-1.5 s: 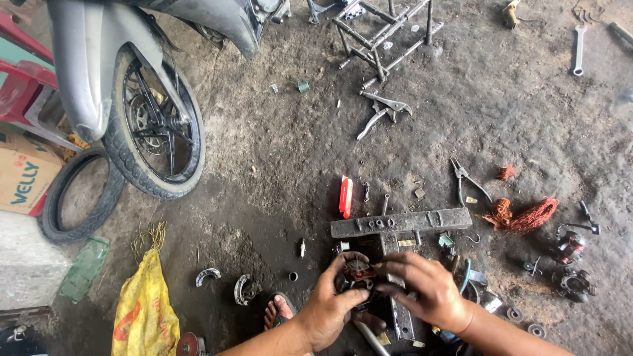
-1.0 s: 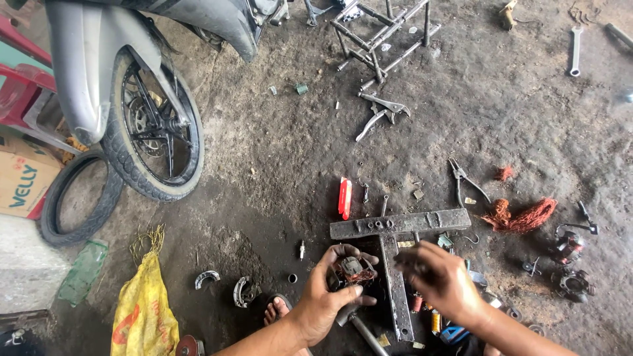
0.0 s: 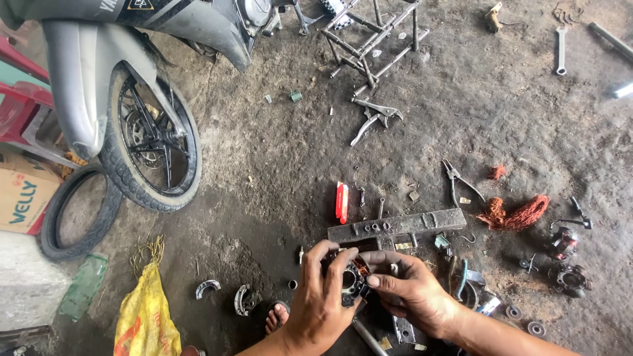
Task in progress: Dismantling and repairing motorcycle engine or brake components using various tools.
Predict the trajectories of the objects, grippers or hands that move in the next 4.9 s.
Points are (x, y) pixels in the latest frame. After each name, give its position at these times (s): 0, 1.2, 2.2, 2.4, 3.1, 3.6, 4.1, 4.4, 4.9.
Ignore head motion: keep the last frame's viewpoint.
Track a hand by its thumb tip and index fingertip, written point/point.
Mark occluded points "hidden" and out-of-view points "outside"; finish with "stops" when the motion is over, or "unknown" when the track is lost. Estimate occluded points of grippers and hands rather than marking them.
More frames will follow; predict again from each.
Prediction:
round stator with copper windings: (351, 279) (350, 280) (348, 281) (348, 282) (368, 263) (371, 227) (372, 230) (376, 230) (380, 234)
left hand: (365, 296)/(349, 248) (365, 294)/(347, 261) (363, 292)/(351, 264) (364, 293)/(350, 264) (383, 278)/(365, 245) (374, 225)/(366, 209) (376, 225)/(375, 214) (376, 223)/(375, 207) (386, 243)/(378, 209)
right hand: (372, 280)/(364, 261) (378, 292)/(371, 268) (376, 286)/(373, 266) (377, 287)/(375, 266) (392, 271)/(395, 240) (452, 243)/(452, 236) (442, 250)/(441, 245) (440, 256)/(437, 249) (437, 252)/(432, 237)

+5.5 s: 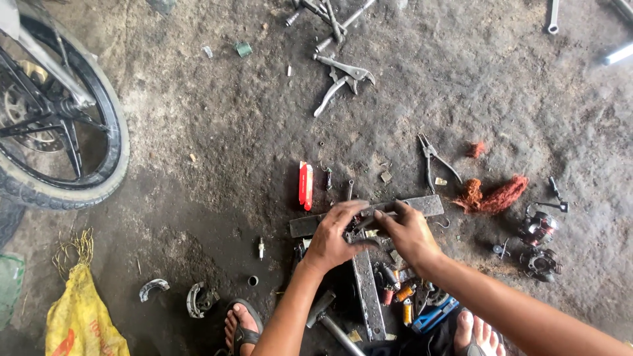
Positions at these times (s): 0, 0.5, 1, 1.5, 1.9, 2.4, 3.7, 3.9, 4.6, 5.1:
steel hammer with metal handle: (336, 331) (336, 331) (353, 348) (366, 352) (395, 329) (398, 331) (448, 247) (442, 254) (385, 234) (390, 232)
small metal punch: (367, 221) (371, 270) (371, 285) (372, 306) (372, 328) (385, 318) (348, 214) (350, 213) hidden hidden
left hand: (378, 246)/(365, 204) (367, 282)/(358, 284) (341, 350)/(338, 343) outside/(342, 349) (383, 336)/(385, 328) (397, 323)/(402, 321) (351, 218)/(351, 203) (351, 218)/(351, 203) (352, 218)/(351, 205) (350, 222)/(350, 209)
right hand: (378, 213)/(378, 215) (372, 272)/(373, 270) (382, 318)/(386, 309) outside (427, 355)/(421, 337) outside/(425, 338) (445, 286)/(449, 277) (441, 289)/(442, 273) (403, 264)/(402, 255) (405, 264)/(409, 258)

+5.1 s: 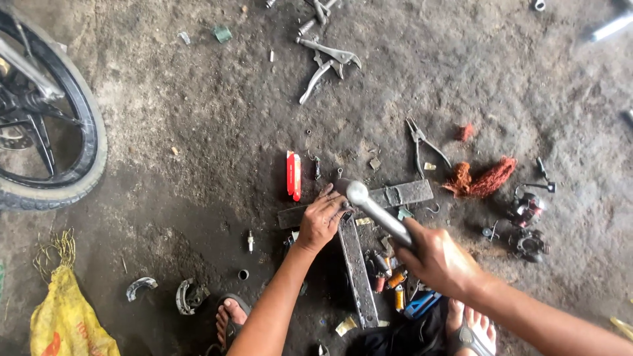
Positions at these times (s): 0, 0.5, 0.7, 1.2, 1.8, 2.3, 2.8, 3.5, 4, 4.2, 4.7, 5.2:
steel hammer with metal handle: (384, 218) (380, 232) (376, 237) (376, 223) (377, 221) (382, 225) (382, 227) (378, 222) (393, 219) (401, 225) (389, 228) (382, 220)
right hand: (400, 249)/(403, 243) (396, 257)/(404, 251) (391, 259)/(400, 248) (394, 255)/(401, 245) (394, 251)/(402, 246) (393, 254)/(401, 245) (391, 254)/(399, 245) (393, 252)/(402, 244) (405, 253)/(412, 245) (412, 259)/(415, 245) (404, 264)/(408, 253) (397, 252)/(402, 243)

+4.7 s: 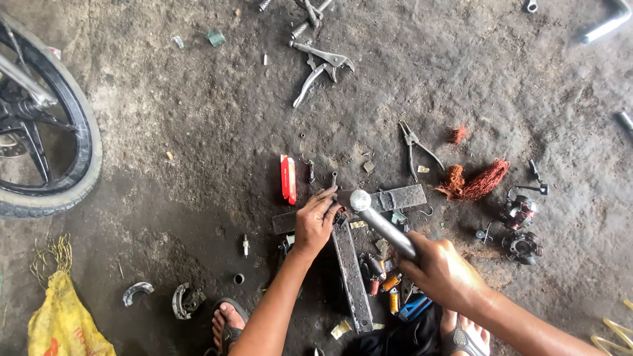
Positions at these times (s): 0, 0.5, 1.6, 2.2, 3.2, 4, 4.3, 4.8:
steel hammer with metal handle: (386, 228) (379, 220) (372, 222) (374, 224) (391, 218) (379, 206) (371, 192) (369, 195)
right hand: (402, 264)/(405, 252) (395, 252)/(399, 243) (391, 252)/(401, 246) (392, 252)/(401, 248) (404, 252)/(407, 244) (396, 237)/(402, 236) (387, 222)/(397, 219) (387, 225)/(398, 227)

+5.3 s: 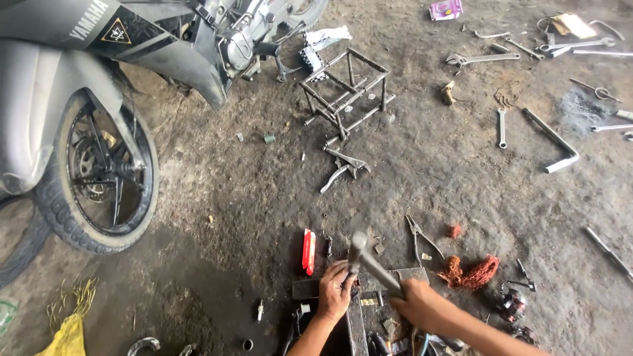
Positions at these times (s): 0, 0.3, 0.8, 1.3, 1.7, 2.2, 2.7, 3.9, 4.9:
steel hammer with metal handle: (378, 270) (376, 275) (379, 274) (379, 272) (376, 272) (374, 273) (375, 275) (375, 278) (402, 293)
small metal punch: (353, 273) (351, 273) (353, 272) (353, 270) (353, 272) (352, 274) (352, 271) (351, 271) (340, 280)
right hand: (390, 300)/(397, 303) (393, 304)/(396, 306) (392, 305)/(397, 309) (391, 305)/(396, 310) (390, 304)/(396, 305) (388, 302)/(395, 309) (389, 306)/(397, 310) (386, 311)/(393, 313) (413, 326)/(417, 329)

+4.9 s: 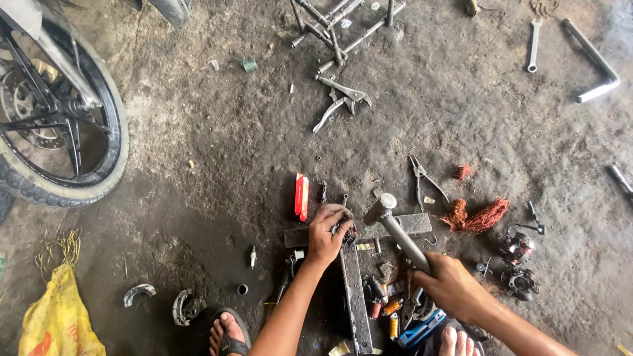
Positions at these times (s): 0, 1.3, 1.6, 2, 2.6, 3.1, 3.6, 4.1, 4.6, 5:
round stator with copper windings: (346, 232) (346, 232) (339, 230) (341, 239) (312, 345) (317, 335) outside outside outside outside
steel hammer with metal handle: (404, 239) (410, 282) (369, 341) hidden hidden hidden hidden hidden hidden hidden
small metal punch: (337, 226) (325, 210) hidden hidden hidden hidden hidden hidden hidden hidden
left hand: (352, 220)/(349, 213) (326, 210)/(332, 212) (347, 244)/(336, 215) (345, 243)/(332, 221) (327, 342)/(307, 306) (322, 335)/(318, 308) (306, 350)/(313, 336) outside outside outside
right hand: (414, 274)/(417, 274) (426, 306)/(434, 300) (394, 341)/(398, 339) (362, 331)/(362, 332) (342, 312)/(331, 285) (344, 298)/(347, 276) (353, 324)/(363, 288) outside/(352, 317) (354, 352)/(347, 314) (367, 354)/(351, 315)

